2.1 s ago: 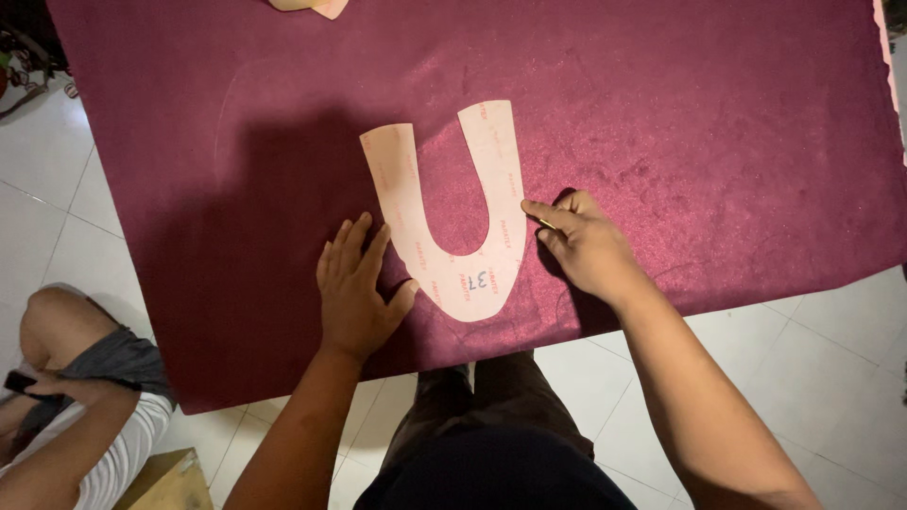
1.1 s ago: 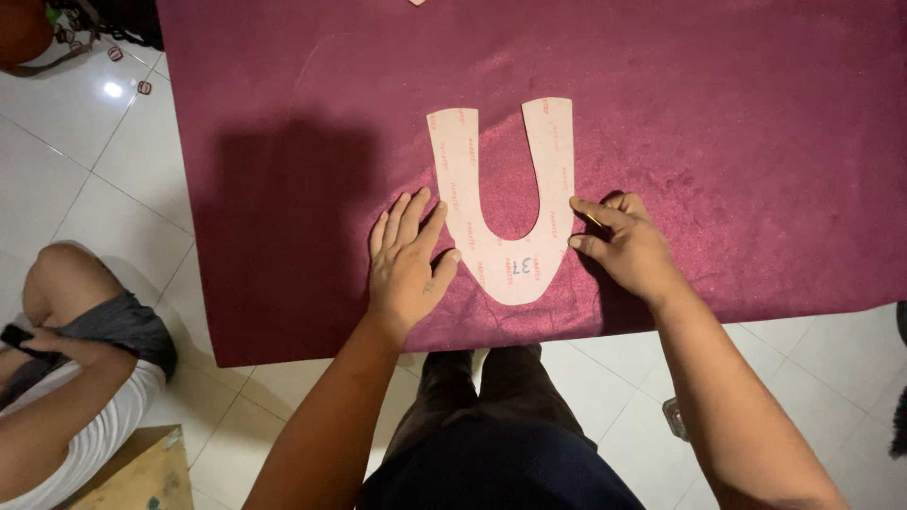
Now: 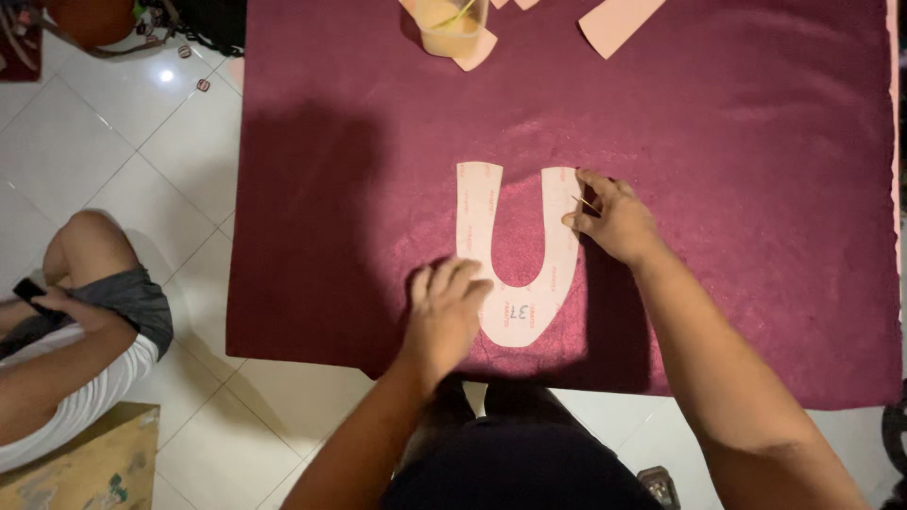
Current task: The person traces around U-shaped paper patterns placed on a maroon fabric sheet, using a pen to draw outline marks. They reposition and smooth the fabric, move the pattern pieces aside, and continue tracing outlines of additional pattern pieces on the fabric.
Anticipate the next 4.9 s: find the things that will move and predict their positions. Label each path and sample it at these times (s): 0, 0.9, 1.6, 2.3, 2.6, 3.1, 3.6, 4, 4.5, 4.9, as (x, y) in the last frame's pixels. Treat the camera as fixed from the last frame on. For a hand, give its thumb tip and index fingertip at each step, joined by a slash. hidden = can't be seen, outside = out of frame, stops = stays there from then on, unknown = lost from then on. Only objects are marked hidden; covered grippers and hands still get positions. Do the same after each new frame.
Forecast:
thin gold pen: (585, 204) (481, 275) (476, 276) (472, 249) (472, 240) (475, 217) (473, 157) (476, 193) (474, 156) (478, 159)
left hand: (475, 308)/(486, 277) (519, 339)/(515, 306) (513, 345)/(512, 321) (506, 339)/(517, 316) (515, 337)/(504, 292) (499, 308)/(497, 274) (488, 292)/(490, 244) (494, 292)/(488, 239) (491, 316)/(485, 223) (490, 317)/(486, 224)
right hand: (561, 223)/(583, 169) (485, 279)/(482, 275) (472, 285)/(479, 281) (470, 255)/(475, 248) (473, 247)/(478, 244) (472, 218)/(487, 210) (472, 163)/(478, 158) (475, 188)/(477, 189) (472, 153)/(476, 147) (485, 158)/(485, 152)

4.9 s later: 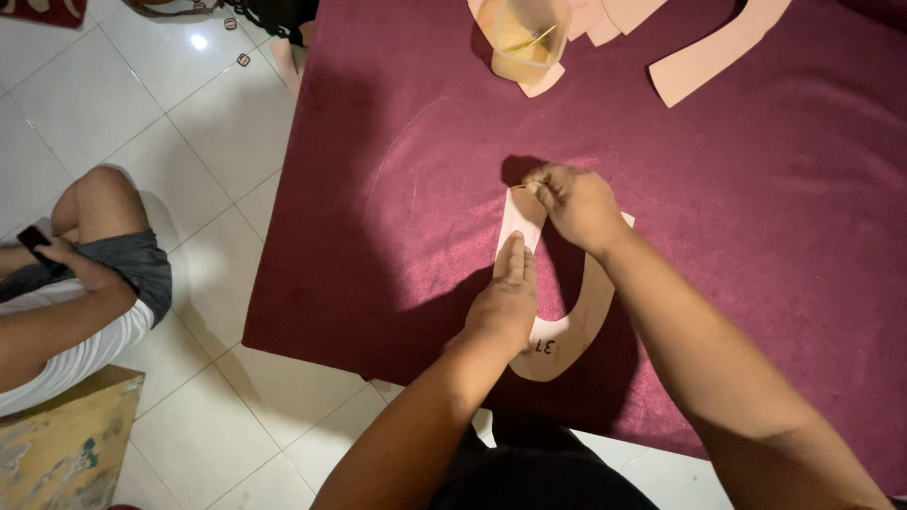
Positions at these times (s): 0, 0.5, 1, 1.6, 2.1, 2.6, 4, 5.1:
thin gold pen: (526, 186) (532, 188) (556, 194) (535, 188) (547, 237) (561, 195) (539, 307) (557, 200)
left hand: (511, 344)/(521, 250) (519, 348)/(521, 250) (507, 333)/(521, 248) (492, 310)/(515, 256) (510, 328)/(522, 249) stops
right hand: (533, 186)/(534, 179) (535, 194)/(537, 185) (553, 195)/(557, 190) (545, 190)/(550, 182) (547, 246)/(551, 239) (560, 195)/(566, 198) (549, 316)/(543, 304) (557, 202)/(560, 201)

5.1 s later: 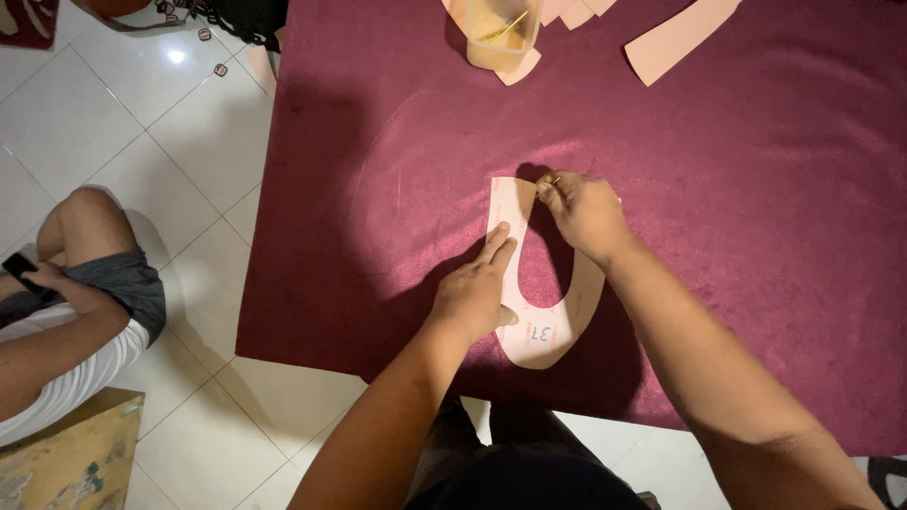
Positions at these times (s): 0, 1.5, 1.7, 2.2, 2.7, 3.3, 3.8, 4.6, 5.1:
thin gold pen: (543, 188) (583, 286) (582, 276) (581, 290) (564, 307) (587, 232) (592, 212) (588, 195) (594, 187)
left hand: (506, 323)/(508, 240) (509, 317)/(503, 239) (510, 317)/(504, 240) (512, 317)/(505, 238) (511, 318)/(503, 239) (510, 318)/(504, 241) (505, 286)/(505, 244) (504, 292)/(566, 241) (514, 284)/(568, 232)
right hand: (542, 191)/(545, 189) (588, 287)/(587, 283) (588, 288)/(588, 284) (587, 300)/(584, 295) (572, 311)/(572, 306) (590, 246)/(590, 240) (591, 224)/(588, 223) (588, 197)/(587, 193) (589, 192)/(587, 185)

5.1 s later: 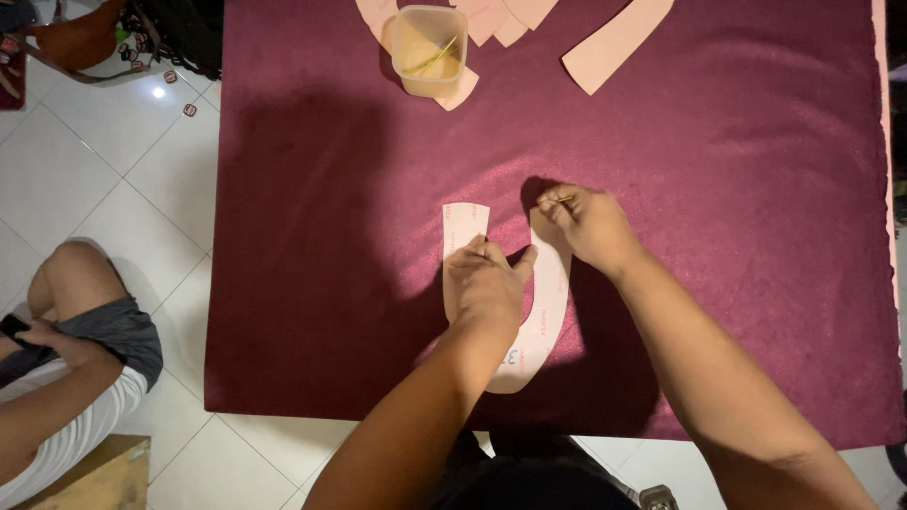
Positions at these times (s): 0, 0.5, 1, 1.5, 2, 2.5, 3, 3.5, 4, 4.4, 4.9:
thin gold pen: (553, 201) (554, 211) (586, 208) (563, 209) (587, 211) (584, 236) (574, 277) (570, 310) (586, 228) (562, 341) (581, 330)
left hand: (478, 310)/(530, 250) (477, 311)/(528, 254) (475, 311)/(528, 253) (480, 306)/(528, 254) (474, 314)/(531, 259) (475, 312)/(533, 260) (484, 326)/(532, 265) (469, 324)/(531, 274) (467, 323)/(527, 270) (466, 305)/(501, 250) (486, 326)/(475, 273)
right hand: (548, 207)/(546, 198) (557, 218)/(553, 209) (578, 210)/(581, 204) (566, 213)/(566, 205) (580, 216)/(585, 210) (578, 240)/(587, 242) (574, 278)/(576, 271) (571, 317)/(573, 313) (584, 236)/(582, 240) (559, 351)/(562, 344) (564, 342)/(567, 335)

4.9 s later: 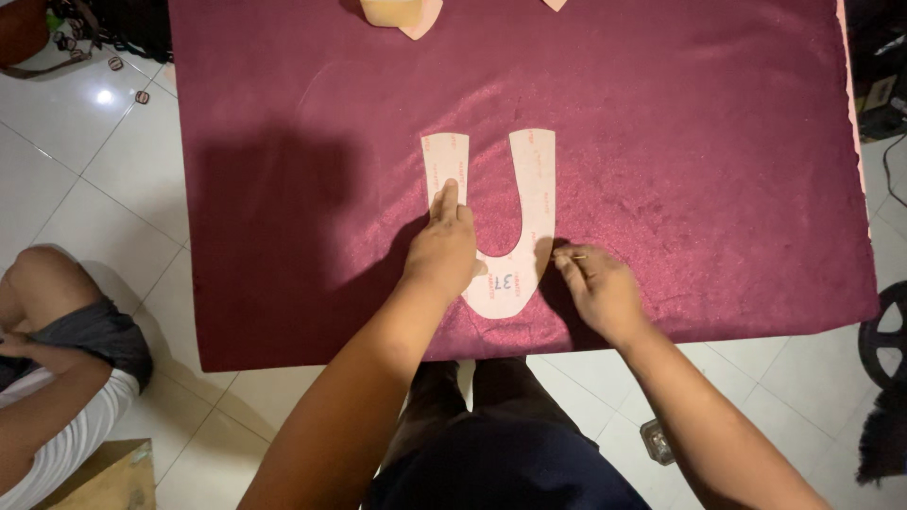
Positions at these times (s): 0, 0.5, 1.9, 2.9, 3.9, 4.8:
thin gold pen: (570, 256) (542, 303) (529, 313) (491, 305) (522, 317) (488, 305)
left hand: (476, 266)/(459, 215) (477, 271)/(459, 212) (481, 274)/(462, 214) (466, 267)/(460, 215) (467, 269)/(460, 211) (458, 261)/(459, 211)
right hand: (554, 271)/(556, 265) (535, 311)/(537, 304) (524, 325)/(522, 317) (487, 310)/(486, 302) (517, 322)/(519, 314) (490, 312)/(492, 306)

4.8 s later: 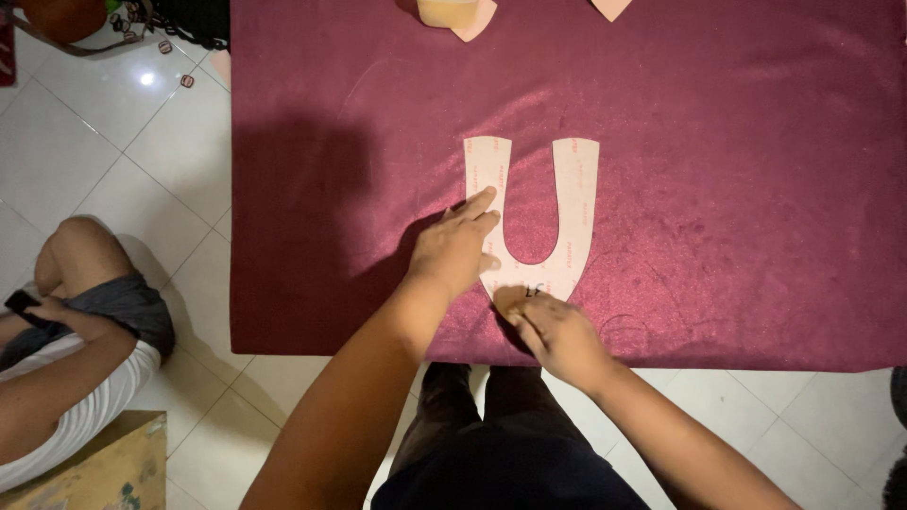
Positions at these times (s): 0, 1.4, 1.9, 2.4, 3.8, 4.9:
thin gold pen: (516, 312) (490, 243) (498, 284) (573, 298) (596, 141) (615, 192)
left hand: (489, 265)/(494, 216) (470, 226)/(495, 214) (482, 255)/(493, 217) (496, 282)/(495, 219) (490, 283)/(487, 229) (498, 284)/(486, 204)
right hand: (518, 320)/(520, 314) (490, 254)/(489, 247) (505, 298)/(502, 289) (564, 306)/(571, 298) (592, 139)/(592, 136) (589, 210)/(617, 192)

